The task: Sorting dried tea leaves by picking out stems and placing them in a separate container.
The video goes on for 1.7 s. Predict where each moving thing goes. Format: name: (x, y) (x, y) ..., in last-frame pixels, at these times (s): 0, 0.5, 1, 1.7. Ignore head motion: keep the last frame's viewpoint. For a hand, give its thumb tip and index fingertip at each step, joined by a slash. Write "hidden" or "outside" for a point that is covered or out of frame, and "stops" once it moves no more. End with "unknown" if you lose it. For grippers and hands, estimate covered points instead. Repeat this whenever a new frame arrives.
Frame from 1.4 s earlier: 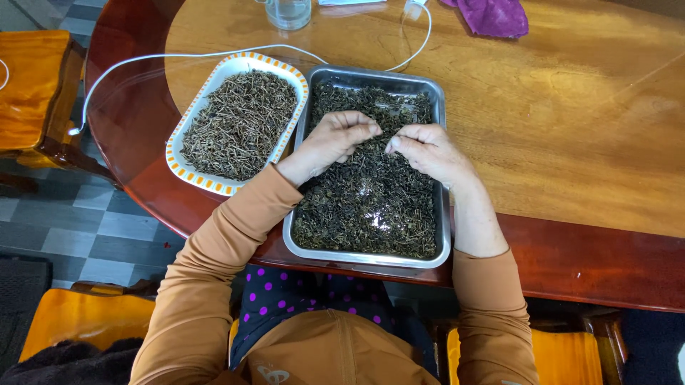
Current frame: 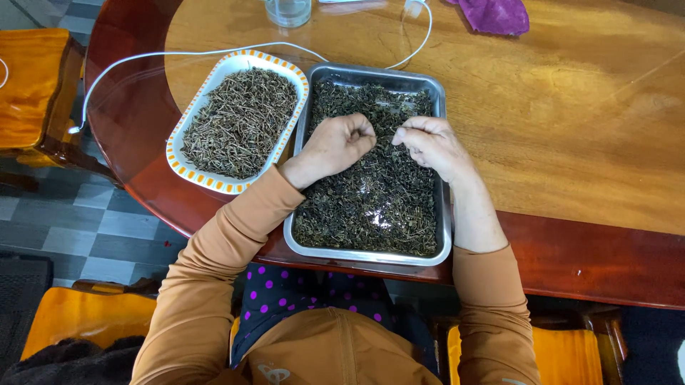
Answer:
small dried tea sprig: (383, 140) (384, 130) (370, 146) hidden
left hand: (371, 141)/(373, 139) (374, 124)/(375, 124) (369, 122)/(381, 133) (361, 143)/(365, 147)
right hand: (400, 131)/(396, 142) (395, 136)/(398, 133) (380, 141)/(383, 145) (391, 150)/(388, 145)

